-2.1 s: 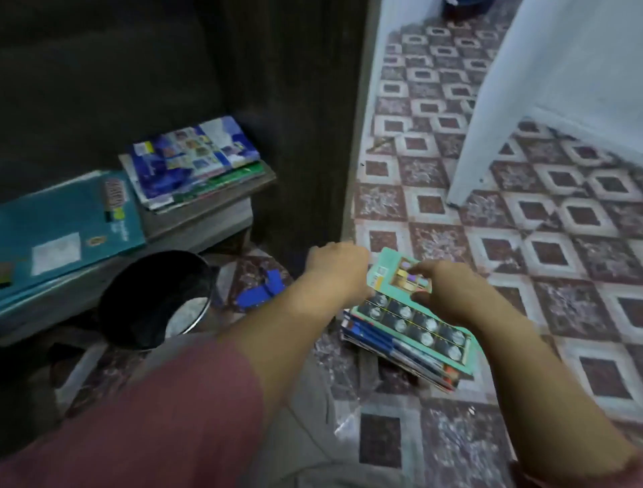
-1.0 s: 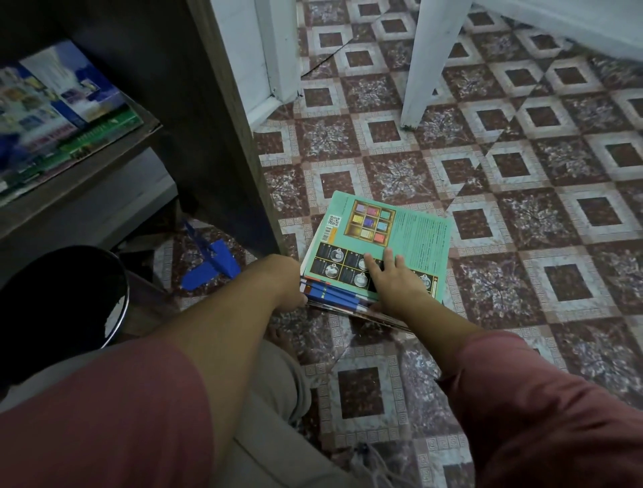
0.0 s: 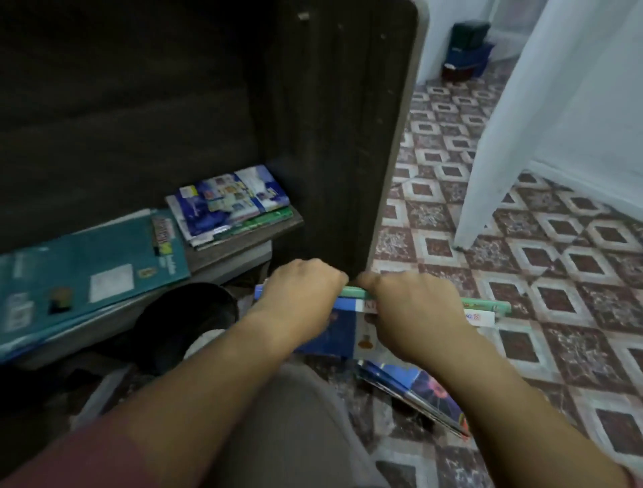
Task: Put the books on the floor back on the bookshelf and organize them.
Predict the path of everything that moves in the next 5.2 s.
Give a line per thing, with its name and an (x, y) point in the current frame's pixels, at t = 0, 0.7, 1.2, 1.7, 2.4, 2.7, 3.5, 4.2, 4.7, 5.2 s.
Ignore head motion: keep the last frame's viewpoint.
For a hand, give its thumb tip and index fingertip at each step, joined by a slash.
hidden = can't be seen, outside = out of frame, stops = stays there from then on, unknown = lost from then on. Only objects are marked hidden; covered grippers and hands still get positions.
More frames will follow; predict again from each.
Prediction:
mint green book with colourful grid and black picture strip: (364, 294) (74, 250) (83, 256) (68, 253) (177, 253) stops
blue and white Fokus Kimia book: (357, 327) (82, 296) (94, 305) (133, 287) hidden hidden hidden hidden hidden hidden
blue Fokus Fizik book with purple plasma picture: (417, 387) (417, 387) (417, 387) (417, 387) (417, 387) (431, 348) (429, 347) (428, 349) (433, 341) (409, 358)
left hand: (335, 304)/(340, 291) (34, 313)/(44, 295) (83, 324)/(56, 271) (134, 294)/(111, 248) (391, 348)/(391, 331) (370, 353)/(361, 335) (365, 352)/(354, 340) (354, 355)/(345, 343) (371, 354)/(362, 340) (381, 355)/(389, 331)
right hand: (373, 304)/(348, 273) (141, 271)/(116, 261) (134, 283)/(129, 251) (174, 262)/(179, 229) (432, 395)/(432, 366) (413, 403)/(419, 355) (415, 380)/(411, 339) (401, 389)/(406, 342) (430, 370)/(425, 352) (418, 362)/(408, 344)

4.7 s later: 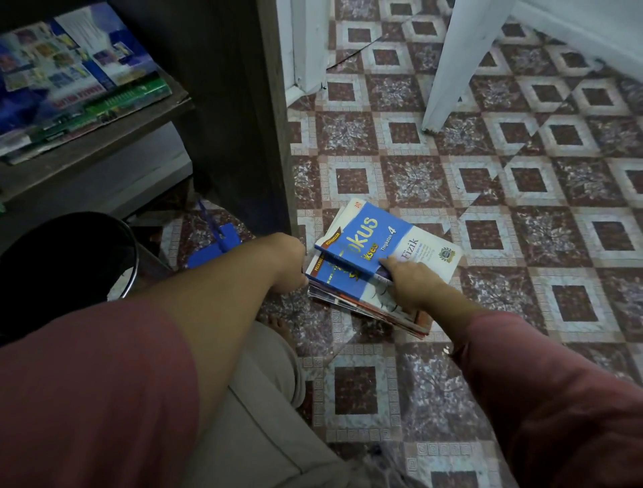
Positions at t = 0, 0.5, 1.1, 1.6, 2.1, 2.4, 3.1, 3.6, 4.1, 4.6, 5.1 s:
blue Fokus Fizik book with purple plasma picture: (389, 249) (356, 276) hidden outside outside hidden hidden hidden hidden hidden hidden
blue and white Fokus Kimia book: (354, 289) (354, 289) (354, 289) (354, 289) (354, 289) (354, 289) (385, 260) (380, 247) outside outside outside
left hand: (309, 277)/(299, 260) (321, 277)/(332, 245) outside outside outside (254, 209)/(277, 196) (332, 263)/(335, 257) (326, 256)/(338, 225) outside outside outside
right hand: (387, 279)/(382, 259) (368, 278)/(357, 257) (74, 74)/outside outside (22, 191)/outside (352, 266)/(338, 246) (381, 308)/(382, 264) (405, 262)/(389, 252) outside outside outside

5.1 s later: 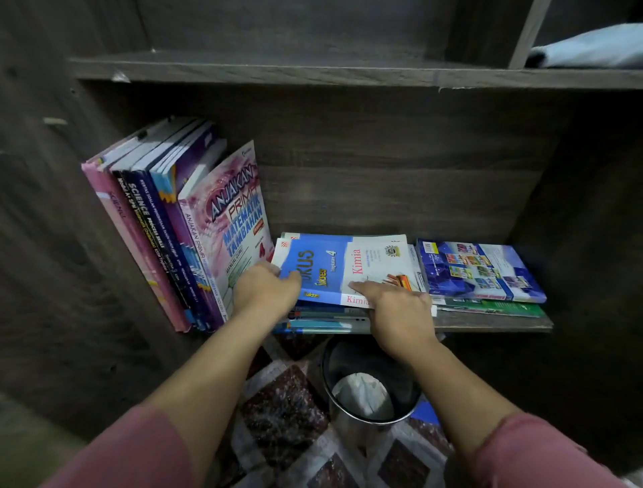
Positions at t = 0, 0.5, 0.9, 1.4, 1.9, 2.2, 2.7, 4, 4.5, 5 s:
blue Fokus Fizik book with purple plasma picture: (337, 310) (337, 310) (337, 310) (337, 310) (337, 310) (348, 272) (349, 276) (237, 207) (248, 245) (254, 216)
blue and white Fokus Kimia book: (347, 269) (295, 227) (233, 224) (244, 225) (228, 228) stops
left hand: (294, 272)/(284, 277) (260, 187)/(239, 134) (210, 185)/(221, 124) (232, 211)/(222, 187) (291, 315)/(273, 275) (305, 326)/(296, 290) (304, 323)/(288, 277) (208, 169)/(212, 105) (225, 208)/(225, 168) (279, 265)/(259, 212)
right hand: (374, 301)/(351, 273) (346, 325)/(348, 271) (336, 341)/(332, 293) (346, 330)/(332, 289) (371, 327)/(359, 288) (367, 325)/(362, 280) (358, 316)/(361, 278) (333, 341)/(331, 292) (340, 344)/(335, 298) (378, 331)/(364, 289)

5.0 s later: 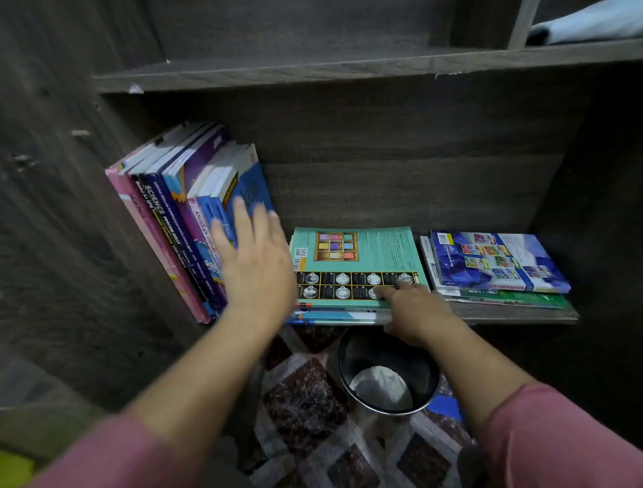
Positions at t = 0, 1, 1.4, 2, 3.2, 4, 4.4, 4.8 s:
mint green book with colourful grid and black picture strip: (355, 265) (314, 206) (265, 234) (254, 207) (250, 172) stops
blue and white Fokus Kimia book: (342, 314) (342, 314) (342, 314) (342, 314) (323, 277) (265, 229) (263, 233) (273, 246)
teal Strategi workbook: (337, 320) (337, 320) (337, 320) (337, 320) (337, 320) (337, 320) (332, 266) (369, 275)
white and turquoise PBD Plus workbook: hidden hidden hidden hidden hidden (343, 313) (340, 298) (372, 311)
light green workbook with dark green spine: hidden hidden hidden hidden hidden hidden (316, 312) (359, 322)
left hand: (286, 257)/(266, 208) (293, 248)/(290, 223) (241, 213)/(228, 185) (257, 218)/(222, 198) (287, 244)/(286, 242) (242, 195)/(223, 174) (238, 200)/(220, 180) (239, 221)/(232, 191)
right hand: (389, 322)/(375, 281) (382, 269)/(368, 237) (373, 317)/(366, 295) (356, 311)/(356, 284) (346, 307)/(349, 287) (394, 329)/(382, 275) (387, 274)/(367, 258) (436, 284)/(416, 263)

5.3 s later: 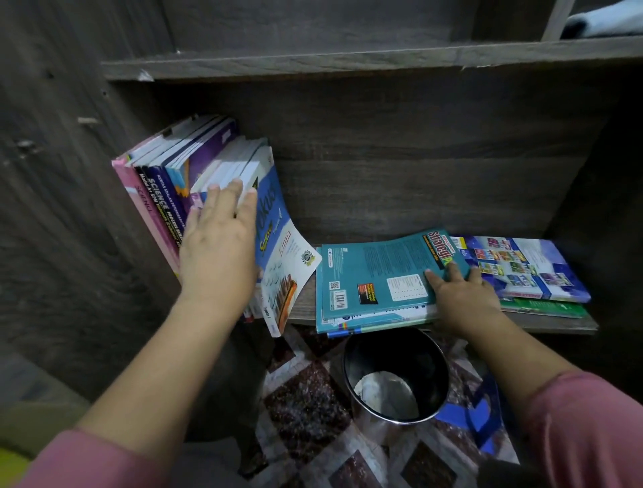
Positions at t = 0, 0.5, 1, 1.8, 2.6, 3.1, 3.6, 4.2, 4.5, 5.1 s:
blue and white Fokus Kimia book: (276, 241) (259, 213) (283, 240) (255, 246) stops
teal Strategi workbook: (384, 277) (382, 275) (382, 275) (389, 276) (315, 201) (280, 235) (281, 236) (284, 237) (282, 235) (278, 231)
white and turquoise PBD Plus workbook: (382, 319) (380, 287) (380, 287) (380, 287) (380, 287) (380, 287) (380, 287) (380, 287) (380, 287) (377, 278)
left hand: (265, 271)/(247, 182) (255, 250)/(247, 198) (276, 282)/(255, 182) (350, 292)/(344, 236) (313, 255)/(294, 202) (275, 283)/(244, 184) (284, 267)/(249, 181) (284, 252)/(243, 187) (283, 246)/(242, 183) (280, 258)/(248, 175)
right hand: (436, 311)/(430, 262) (439, 303)/(428, 264) (422, 324)/(423, 264) (419, 300)/(422, 274) (404, 234)/(388, 194) (414, 330)/(416, 288) (413, 327)/(414, 285) (413, 327)/(416, 287) (435, 312)/(419, 279) (454, 298)/(429, 276)

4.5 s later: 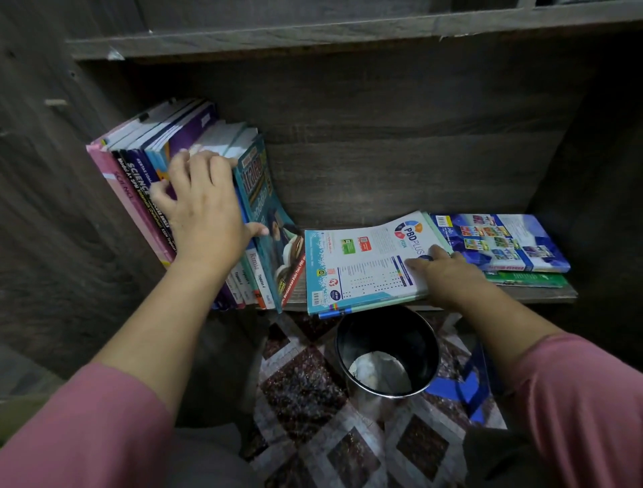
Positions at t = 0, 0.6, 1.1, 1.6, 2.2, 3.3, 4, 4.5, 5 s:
blue and white Fokus Kimia book: (251, 252) (251, 252) (251, 252) (251, 252) (251, 252) (251, 252) (251, 252) (231, 203) (228, 194)
teal Strategi workbook: (269, 219) (264, 215) (245, 216) stops
white and turquoise PBD Plus workbook: (369, 262) (364, 255) (332, 239) (263, 207) (266, 214) (243, 191) stops
light green workbook with dark green spine: (364, 307) (364, 307) (364, 307) (364, 307) (379, 260) (277, 205) (270, 200) (275, 201) (274, 207)
left hand: (269, 229)/(224, 165) (267, 241)/(230, 157) (242, 225)/(212, 144) (218, 206)/(212, 150) (254, 219)/(234, 162) (211, 211)/(201, 161) (230, 218)/(210, 160) (239, 202)/(226, 169) (232, 196)/(209, 173)
right hand: (423, 288)/(406, 257) (441, 274)/(416, 254) (377, 221)/(393, 189) (267, 290)/(275, 237) (387, 280)/(398, 259) (270, 271)/(295, 209) (277, 294)/(281, 237) (286, 301)/(282, 245) (283, 297)/(280, 246)

